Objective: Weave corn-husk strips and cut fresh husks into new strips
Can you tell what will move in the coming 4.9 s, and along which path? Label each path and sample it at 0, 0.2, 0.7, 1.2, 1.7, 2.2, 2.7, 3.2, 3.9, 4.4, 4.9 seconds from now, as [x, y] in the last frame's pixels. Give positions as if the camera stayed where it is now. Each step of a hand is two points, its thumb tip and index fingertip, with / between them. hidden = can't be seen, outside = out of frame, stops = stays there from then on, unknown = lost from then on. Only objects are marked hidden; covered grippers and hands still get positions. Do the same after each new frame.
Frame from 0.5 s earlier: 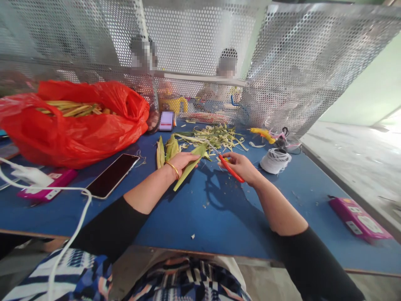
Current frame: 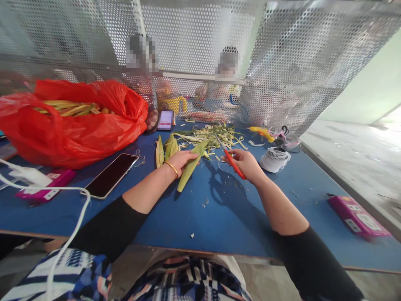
red and yellow scissors: [232, 161] [224, 168] [220, 179] stops
green corn husk: [192, 165] [196, 159] [203, 161] [207, 159] [245, 150] [211, 185] [209, 196] stops
left hand: [203, 156]/[198, 155] [200, 152]/[198, 150] [208, 154]/[204, 153] [212, 158]/[208, 158] [208, 145]/[204, 163] [214, 157]/[208, 162] [213, 160]/[209, 163] [211, 162]/[212, 165] [213, 161]/[212, 166] [212, 161]/[211, 165] [212, 160]/[208, 168]
right hand: [218, 158]/[223, 159] [223, 167]/[226, 164] [199, 171]/[204, 174] [212, 158]/[216, 158] [249, 145]/[245, 145] [209, 161]/[215, 166] stops

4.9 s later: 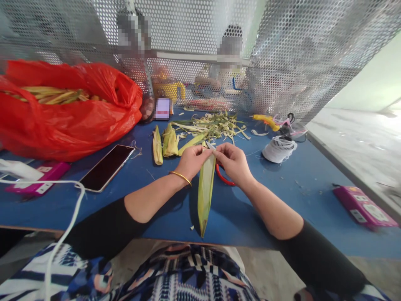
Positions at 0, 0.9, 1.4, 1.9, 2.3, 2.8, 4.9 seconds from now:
green corn husk: [206, 190] [201, 190] [207, 187] [203, 183] [203, 181] [206, 177] [204, 187]
left hand: [213, 150]/[208, 159] [210, 149]/[206, 158] [211, 152]/[210, 159] [207, 147]/[204, 157] [207, 147]/[203, 157] [205, 145]/[204, 155] [220, 151]/[211, 162]

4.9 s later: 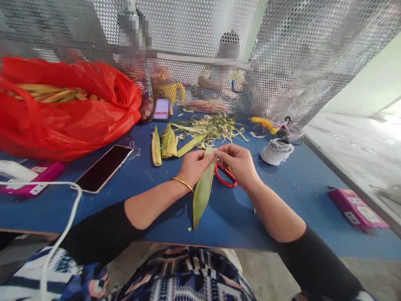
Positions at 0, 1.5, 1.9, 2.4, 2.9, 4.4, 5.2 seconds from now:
green corn husk: [203, 189] [212, 195] [206, 192] [203, 189] [201, 187] [193, 175] [220, 182]
left hand: [220, 153]/[211, 164] [213, 155]/[214, 161] [211, 151]/[211, 159] [208, 151]/[209, 157] [204, 149]/[206, 155] [192, 141]/[194, 146] [216, 145]/[211, 154]
right hand: [212, 151]/[217, 155] [216, 156]/[219, 159] [216, 153]/[217, 158] [212, 157]/[216, 161] [209, 159]/[212, 164] [266, 136]/[271, 142] [212, 154]/[215, 161]

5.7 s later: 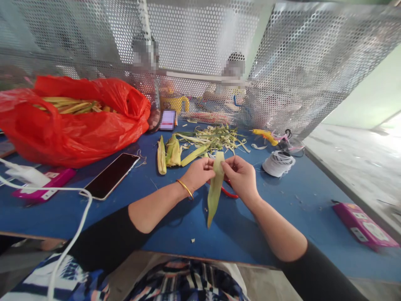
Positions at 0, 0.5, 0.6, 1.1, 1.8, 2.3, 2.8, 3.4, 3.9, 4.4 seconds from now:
green corn husk: [216, 187] [214, 195] [215, 193] [216, 201] [216, 202] [215, 202] [206, 197] stops
left hand: [217, 177]/[219, 170] [219, 160]/[214, 164] [218, 161]/[215, 165] [220, 162]/[219, 168] [219, 164]/[218, 170] [217, 165]/[217, 170] [212, 160]/[213, 166] [216, 161]/[212, 172] [212, 159]/[209, 170] [211, 158]/[207, 171]
right hand: [221, 163]/[225, 169] [215, 165]/[220, 173] [216, 164]/[220, 168] [218, 163]/[221, 166] [219, 165]/[221, 168] [219, 164]/[221, 169] [213, 167]/[219, 166] [217, 165]/[220, 171] [211, 168]/[217, 171] [214, 172]/[217, 178]

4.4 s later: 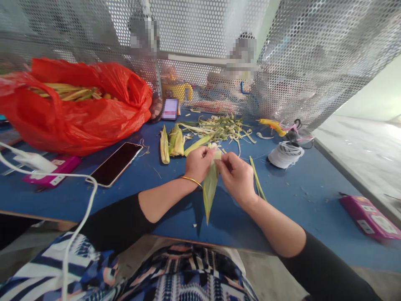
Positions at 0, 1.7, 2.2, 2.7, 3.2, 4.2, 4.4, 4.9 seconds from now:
green corn husk: [210, 184] [195, 163] [204, 172] [211, 152] [220, 152] [216, 139] [212, 139] [218, 147]
tapered corn-husk strip: hidden [351, 201] [219, 162] [222, 151] [235, 145] [226, 156] [220, 158] [225, 165]
left hand: [215, 148]/[211, 160] [192, 130]/[194, 139] [201, 128]/[206, 141] [200, 129]/[202, 135] [221, 158]/[220, 164] [228, 159]/[220, 165] [227, 154]/[220, 159] [233, 162]/[226, 168]
right hand: [218, 162]/[222, 168] [284, 172]/[281, 167] [203, 167]/[208, 172] [219, 160]/[226, 171] [228, 154]/[230, 162] [256, 141]/[255, 141] [245, 143]/[242, 143] [242, 139]/[240, 147]

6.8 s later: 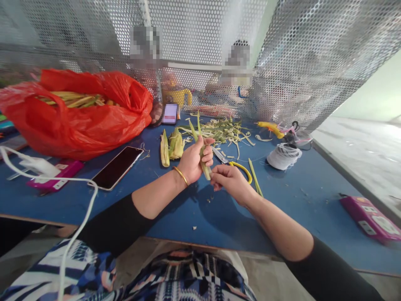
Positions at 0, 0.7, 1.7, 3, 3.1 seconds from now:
narrow corn-husk strip: [255, 178] [255, 178] [257, 176] [197, 150] [197, 151]
tapered corn-husk strip: [199, 148] [206, 152] [205, 152] [196, 146] [196, 147]
left hand: [204, 132]/[213, 141] [213, 143]/[218, 146] [216, 153]/[218, 159] [204, 142]/[207, 144] [205, 142]/[208, 145]
right hand: [204, 176]/[212, 181] [206, 164]/[212, 180] [249, 144]/[252, 147] [205, 175]/[215, 181] [205, 175]/[215, 181]

